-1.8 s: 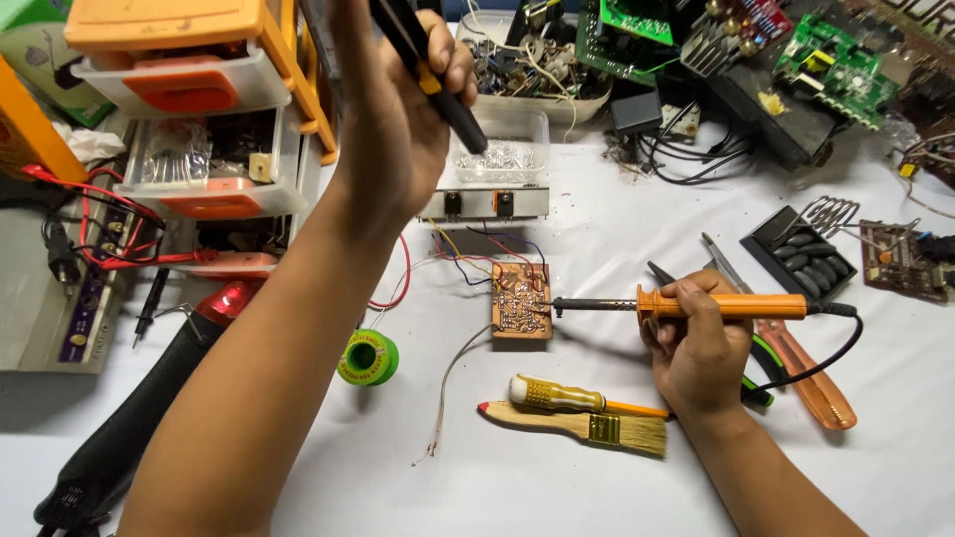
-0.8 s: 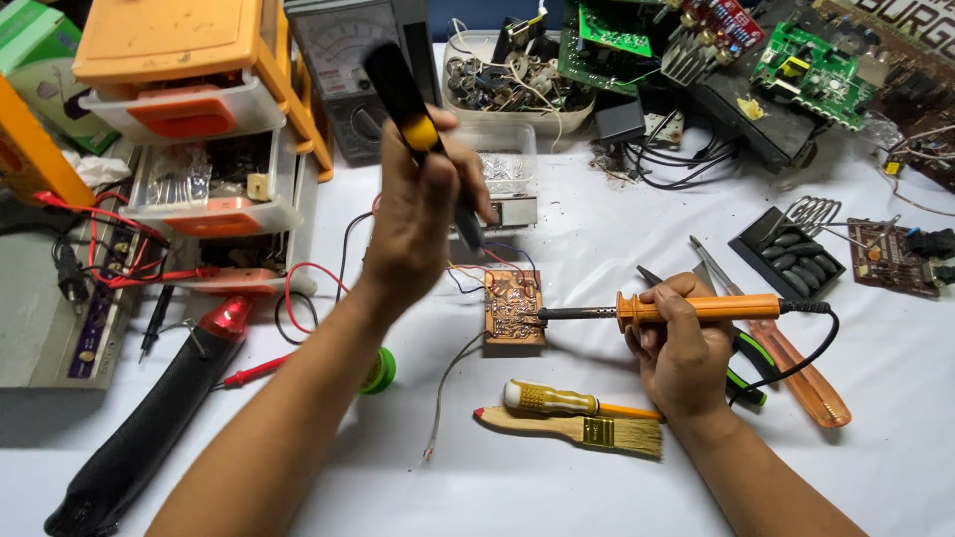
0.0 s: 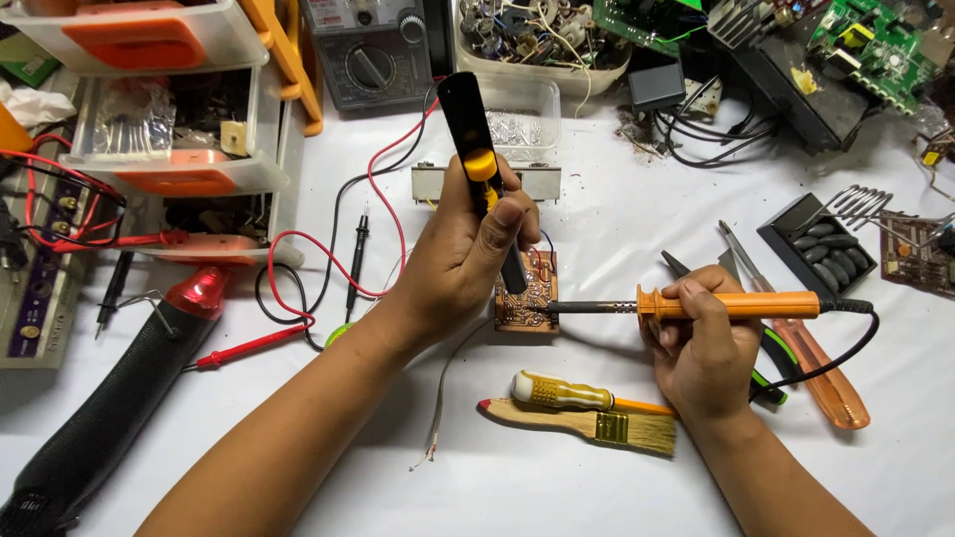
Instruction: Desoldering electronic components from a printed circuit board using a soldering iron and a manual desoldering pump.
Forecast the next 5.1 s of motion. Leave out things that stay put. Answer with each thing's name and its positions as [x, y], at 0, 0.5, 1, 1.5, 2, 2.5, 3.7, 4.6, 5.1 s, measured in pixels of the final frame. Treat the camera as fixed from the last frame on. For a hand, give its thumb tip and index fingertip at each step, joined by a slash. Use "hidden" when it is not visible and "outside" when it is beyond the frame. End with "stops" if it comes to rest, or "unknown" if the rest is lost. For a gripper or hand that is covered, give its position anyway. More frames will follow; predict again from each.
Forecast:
black and yellow desoldering pump: [483, 185] [487, 187] [491, 188] [503, 200] [513, 209] [483, 188] outside outside outside
left hand: [511, 203]/[520, 189] [513, 203]/[521, 192] [518, 206]/[528, 194] [539, 225]/[542, 196] [547, 232]/[543, 217] [517, 207]/[516, 182] outside outside outside
right hand: [686, 282]/[667, 296] [685, 283]/[668, 297] [685, 282]/[668, 296] [685, 282]/[669, 296] [685, 282]/[669, 296] [704, 281]/[685, 297] stops

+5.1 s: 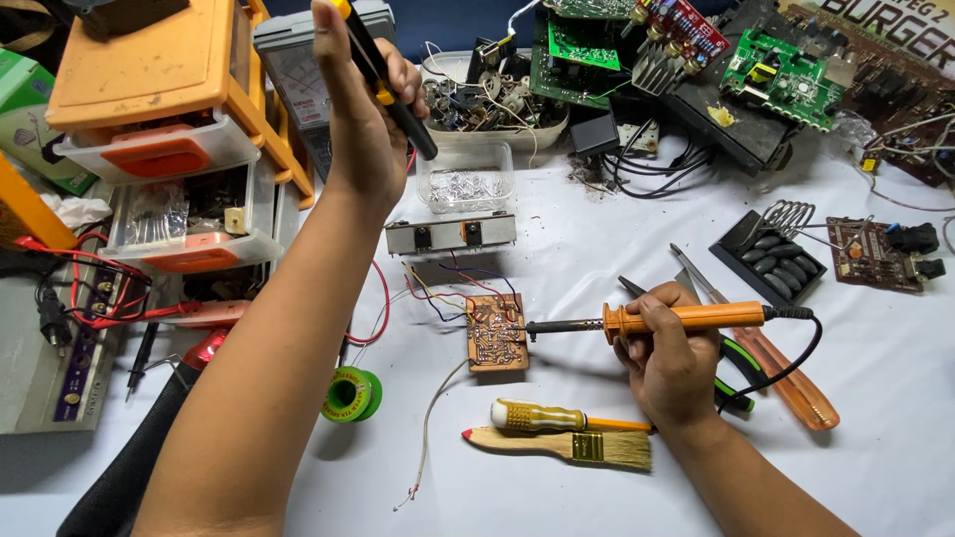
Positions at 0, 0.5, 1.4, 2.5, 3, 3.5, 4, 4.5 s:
black and yellow desoldering pump: [380, 78] [386, 77] [384, 74] [266, 244] [306, 473] [307, 463] stops
orange soldering iron: [648, 321] [648, 321] [650, 321] [661, 317] outside outside [953, 234] [920, 244]
left hand: [330, 34]/[393, 84] [330, 29]/[406, 90] [381, 47]/[408, 66] [295, 283]/[279, 214] [313, 481]/[344, 434] [324, 469]/[331, 428] [317, 478]/[332, 434] [323, 470]/[330, 432]
right hand: [647, 300]/[639, 319] [648, 301]/[639, 319] [650, 301]/[641, 319] [670, 294]/[660, 315] outside outside outside [954, 220]/[927, 232]

